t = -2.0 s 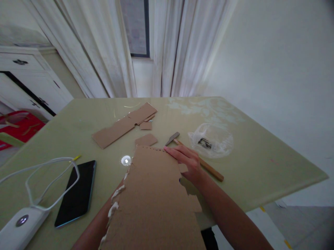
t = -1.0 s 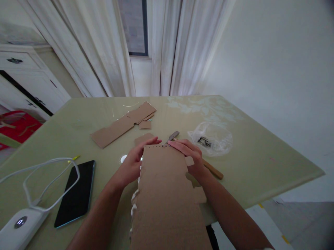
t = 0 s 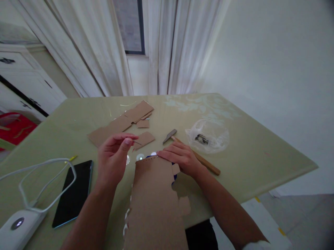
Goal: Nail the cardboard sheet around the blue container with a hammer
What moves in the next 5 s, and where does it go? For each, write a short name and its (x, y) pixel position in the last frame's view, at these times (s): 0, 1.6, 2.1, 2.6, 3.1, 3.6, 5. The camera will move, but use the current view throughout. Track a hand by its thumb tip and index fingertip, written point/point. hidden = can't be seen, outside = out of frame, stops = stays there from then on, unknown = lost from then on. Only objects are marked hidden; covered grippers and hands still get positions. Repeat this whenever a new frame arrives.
small metal nail: hidden hidden hidden (158, 148) (155, 156) stops
right hand: (164, 159)/(156, 155) (172, 160)/(165, 145) (171, 159)/(161, 146) (167, 159)/(160, 146) (164, 160)/(155, 157) (165, 160)/(156, 157) (167, 160)/(159, 157)

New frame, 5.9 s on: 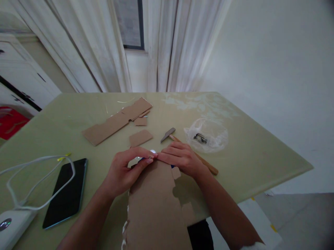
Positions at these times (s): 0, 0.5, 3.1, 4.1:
large perforated cardboard sheet: (157, 208) (165, 207) (157, 207) (155, 210)
small metal nail: (154, 158) (134, 145) hidden hidden
small metal nail: hidden hidden (161, 147) (131, 145)
left hand: (152, 159)/(154, 159) (132, 139)/(130, 140) (142, 146)/(145, 138) (132, 139)/(131, 142)
right hand: (164, 160)/(156, 157) (169, 156)/(160, 149) (168, 159)/(160, 149) (163, 161)/(155, 159)

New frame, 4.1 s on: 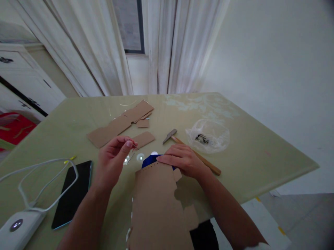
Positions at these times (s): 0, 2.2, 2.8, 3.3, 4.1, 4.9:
large perforated cardboard sheet: (159, 210) (165, 209) (166, 208) (169, 199) (186, 181) (171, 194)
blue container: (150, 162) (150, 162) (150, 162) (150, 162) (150, 162) (146, 167)
small metal nail: hidden (165, 152) (160, 159) (131, 148) (132, 158) (132, 158)
left hand: (135, 141)/(134, 144) (142, 144)/(148, 143) (159, 161)/(160, 160) (129, 141)/(131, 141) (140, 182)/(143, 169) (147, 190)/(145, 177)
right hand: (166, 162)/(157, 160) (169, 161)/(161, 152) (166, 161)/(159, 160) (166, 159)/(159, 151) (188, 147)/(186, 128) (182, 149)/(166, 143)

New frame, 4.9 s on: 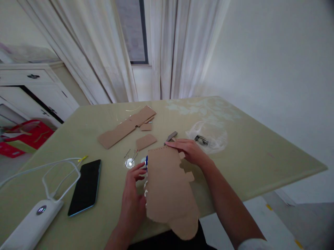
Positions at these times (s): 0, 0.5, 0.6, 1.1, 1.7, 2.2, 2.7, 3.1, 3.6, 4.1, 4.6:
small metal nail: (127, 153) (127, 153) (127, 153) (127, 153) (127, 152) (131, 147) (152, 150) stops
left hand: (149, 184)/(147, 172) (145, 184)/(155, 173) (145, 183)/(156, 172) (141, 186)/(156, 171) (125, 152)/(123, 156) (127, 147)/(128, 148) (150, 150)/(149, 152) (150, 150)/(151, 152) stops
right hand: (180, 149)/(165, 143) (177, 146)/(166, 143) (175, 145)/(167, 143) (168, 149)/(167, 149) (166, 149)/(166, 148) (166, 148)/(167, 148) (166, 147)/(166, 148) (166, 147)/(166, 147) (166, 148)/(166, 147) (166, 147)/(168, 148) (169, 143)/(171, 147)

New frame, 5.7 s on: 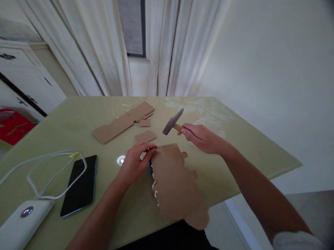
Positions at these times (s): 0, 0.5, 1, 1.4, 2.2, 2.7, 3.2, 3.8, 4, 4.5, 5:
wooden-handled hammer: (185, 131) (175, 139) (176, 138) (178, 135) (175, 139) (176, 137) (174, 139) (174, 136) (172, 141) (174, 137) (184, 139)
right hand: (181, 131)/(180, 137) (172, 140)/(175, 145) (171, 139)/(175, 145) (173, 138)/(176, 144) (171, 140)/(174, 145) (172, 138)/(176, 144) (170, 141)/(174, 146) (169, 140)/(172, 144) (169, 141)/(171, 145) (169, 140)/(172, 144) (175, 144)/(183, 146)

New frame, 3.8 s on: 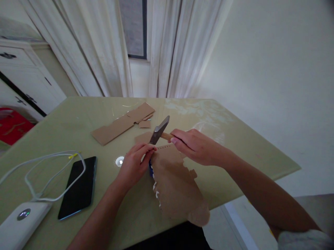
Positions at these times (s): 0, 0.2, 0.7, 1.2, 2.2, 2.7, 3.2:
wooden-handled hammer: (174, 139) (172, 143) (173, 140) (183, 141) (176, 141) (172, 138) (176, 136)
right hand: (169, 142)/(172, 146) (169, 143)/(171, 147) (169, 142)/(172, 146) (174, 146)/(183, 148) (171, 144)/(180, 148) (165, 143)/(175, 148) (169, 140)/(178, 144)

